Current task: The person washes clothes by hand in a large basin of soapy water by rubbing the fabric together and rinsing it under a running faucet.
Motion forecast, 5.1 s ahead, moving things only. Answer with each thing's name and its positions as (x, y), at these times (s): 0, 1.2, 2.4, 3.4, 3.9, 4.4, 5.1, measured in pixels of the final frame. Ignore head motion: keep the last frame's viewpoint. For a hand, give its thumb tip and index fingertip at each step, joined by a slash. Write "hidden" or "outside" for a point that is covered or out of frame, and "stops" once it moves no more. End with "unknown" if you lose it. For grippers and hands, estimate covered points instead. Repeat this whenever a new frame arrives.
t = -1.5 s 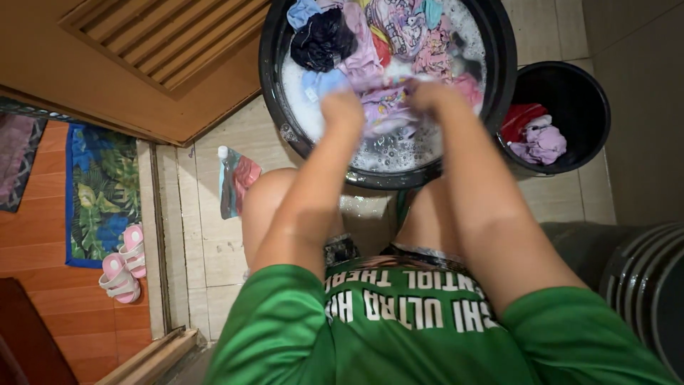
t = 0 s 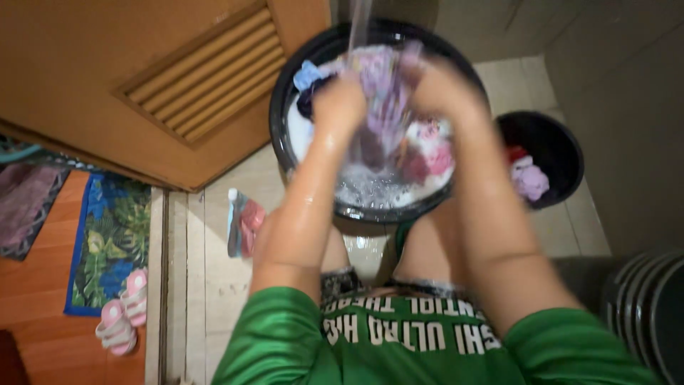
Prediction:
lilac printed garment with orange cuffs: (382, 102) (380, 43) (385, 99) (371, 114) (369, 126) (434, 110) (493, 150)
pink garment with red waistband: (432, 160) (432, 160) (432, 160) (432, 160) (432, 160) (432, 160) (410, 166)
left hand: (355, 96)/(355, 94) outside (351, 83)/(352, 71) (356, 95)/(356, 77) (367, 128)/(370, 129) (410, 115)/(418, 104) (391, 174)/(388, 157)
right hand: (415, 102)/(402, 76) outside (429, 53)/(432, 56) (403, 101)/(367, 109) (342, 170)/(345, 169) (466, 82)/(452, 86) (420, 171)/(416, 169)

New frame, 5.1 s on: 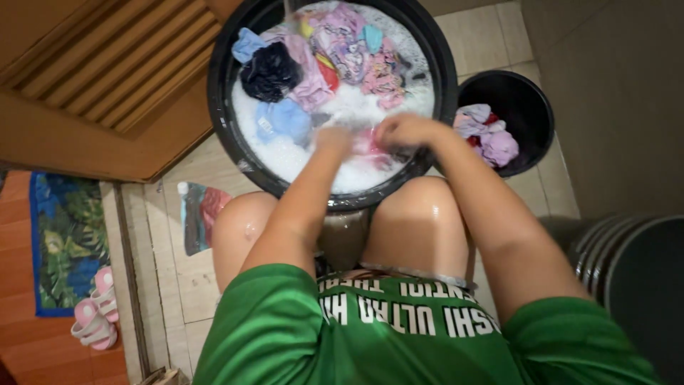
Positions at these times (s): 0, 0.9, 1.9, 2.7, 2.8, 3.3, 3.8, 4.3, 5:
pink garment with red waistband: (371, 143) (324, 144) (281, 118) (307, 136) (298, 146) (319, 120) (322, 122) (343, 148) (244, 93)
left hand: (362, 146)/(358, 128) (324, 138)/(324, 136) (286, 81)/(284, 81) (339, 145)/(335, 139) (329, 112)/(322, 108) (350, 109)/(341, 93) (305, 111)/(303, 109) (352, 151)/(351, 146) (246, 0)/outside
right hand: (391, 140)/(387, 139) (329, 95)/(328, 90) (385, 91)/(389, 88) (336, 156)/(333, 153) (329, 120)/(325, 120) (359, 74)/(351, 66) (360, 124)/(353, 123) (357, 152)/(348, 144) outside

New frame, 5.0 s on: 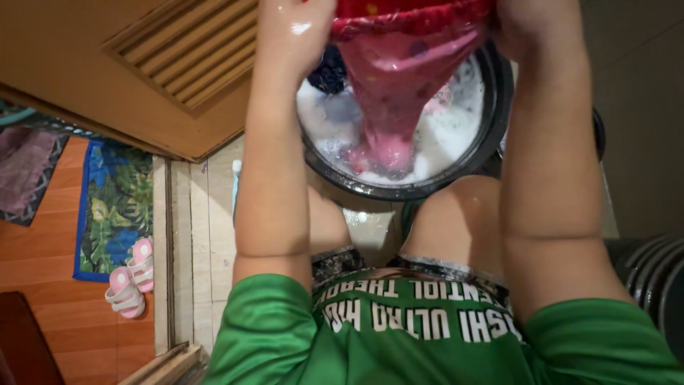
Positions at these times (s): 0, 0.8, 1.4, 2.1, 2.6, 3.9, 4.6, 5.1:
pink garment with red waistband: (404, 64) (389, 157) outside (370, 83) (371, 85) (541, 147) (525, 135) (525, 135)
left hand: (330, 3)/outside (384, 127)/(380, 125) (383, 74)/(384, 67) (341, 75)/(361, 63) (356, 77)/(364, 73) (499, 144)/(498, 131) (349, 156)/(350, 149) (376, 78)/(380, 76)
right hand: (461, 13)/(461, 8) (378, 142)/(381, 141) outside (397, 64)/(375, 64) (397, 56)/(390, 63) (553, 137)/(543, 133) (363, 180)/(361, 173) (419, 66)/(413, 69)

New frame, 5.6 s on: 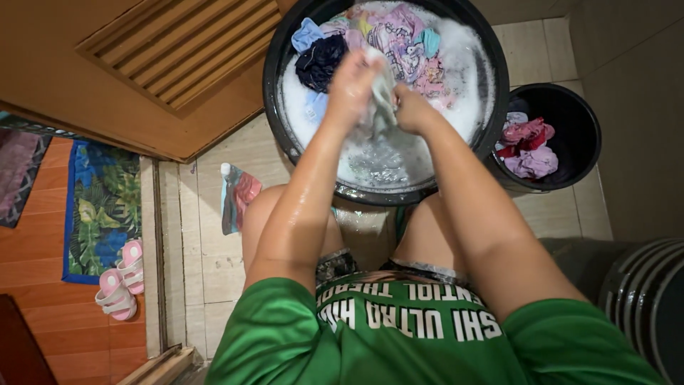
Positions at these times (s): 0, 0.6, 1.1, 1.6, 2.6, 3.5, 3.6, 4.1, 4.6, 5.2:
pale grey-white printed garment: (381, 94) (388, 116) (394, 92) (404, 55) (383, 114) (398, 92) (375, 77) (375, 93) (355, 112) (446, 77)
left hand: (381, 70)/(381, 66) (374, 133)/(372, 116) (365, 137)/(363, 135) unknown
right hand: (390, 111)/(390, 92) (387, 150)/(394, 110) (402, 124)/(391, 102) (461, 1)/outside (398, 80)/(384, 57) (401, 66)/(380, 68) (402, 61)/(381, 63) (403, 61)/(372, 69) (351, 118)/(352, 117) (480, 55)/(478, 52)

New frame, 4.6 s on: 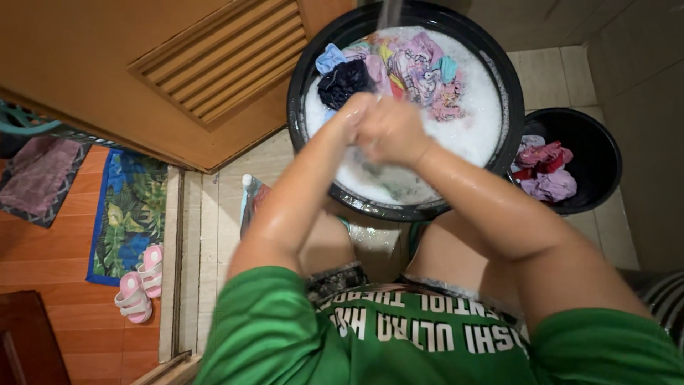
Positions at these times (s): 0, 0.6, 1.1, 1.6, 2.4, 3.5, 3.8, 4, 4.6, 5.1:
pale grey-white printed garment: (369, 134) (458, 103) (556, 170) stops
small mint green garment: hidden hidden hidden hidden (404, 141) (389, 119) (388, 126) (391, 147) (416, 99) (373, 106)
left hand: (383, 105)/(391, 109) (434, 110)/(435, 105) (432, 181)/(424, 168) (371, 162)/(362, 160) (382, 161)/(375, 157) (391, 106)/(402, 107) (385, 128)/(382, 118) (385, 157)/(376, 155) (413, 118)/(409, 96) (375, 90)/(374, 84)
right hand: (365, 139)/(366, 138) (489, 84)/(487, 81) (496, 138)/(498, 128) (367, 181)/(370, 168) (400, 164)/(395, 161) (389, 113)/(395, 114) (403, 128)/(411, 117) (384, 167)/(379, 161) (465, 63)/(448, 74) (371, 116)/(368, 108)

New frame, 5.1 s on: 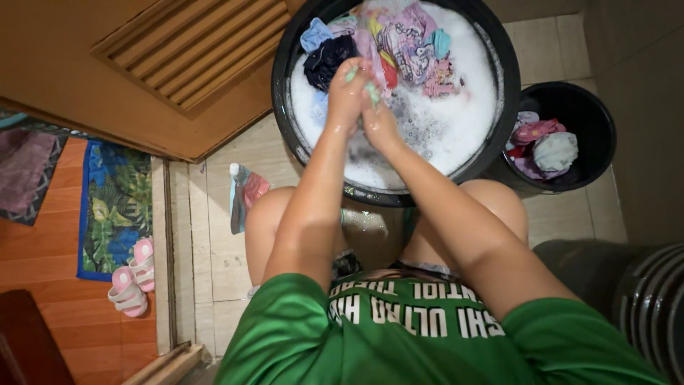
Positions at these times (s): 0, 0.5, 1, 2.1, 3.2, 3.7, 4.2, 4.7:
small mint green garment: (363, 86) (360, 112) (581, 114) (583, 135) stops
pink garment with dark print: (440, 79) (440, 79) (440, 79) (384, 104) (387, 120) (390, 128) (394, 123) (396, 132)
left hand: (367, 67)/(365, 61) (341, 71)/(348, 86) (505, 131)/(508, 107) (364, 88)/(368, 100) (378, 90)/(387, 91) (391, 107)/(385, 107) outside (387, 118)/(387, 121)
right hand: (363, 96)/(360, 87) (357, 115)/(363, 122) (576, 95)/(538, 101) (408, 76)/(409, 70) (372, 78)/(378, 83) (392, 91)/(404, 85) outside (394, 76)/(394, 69)

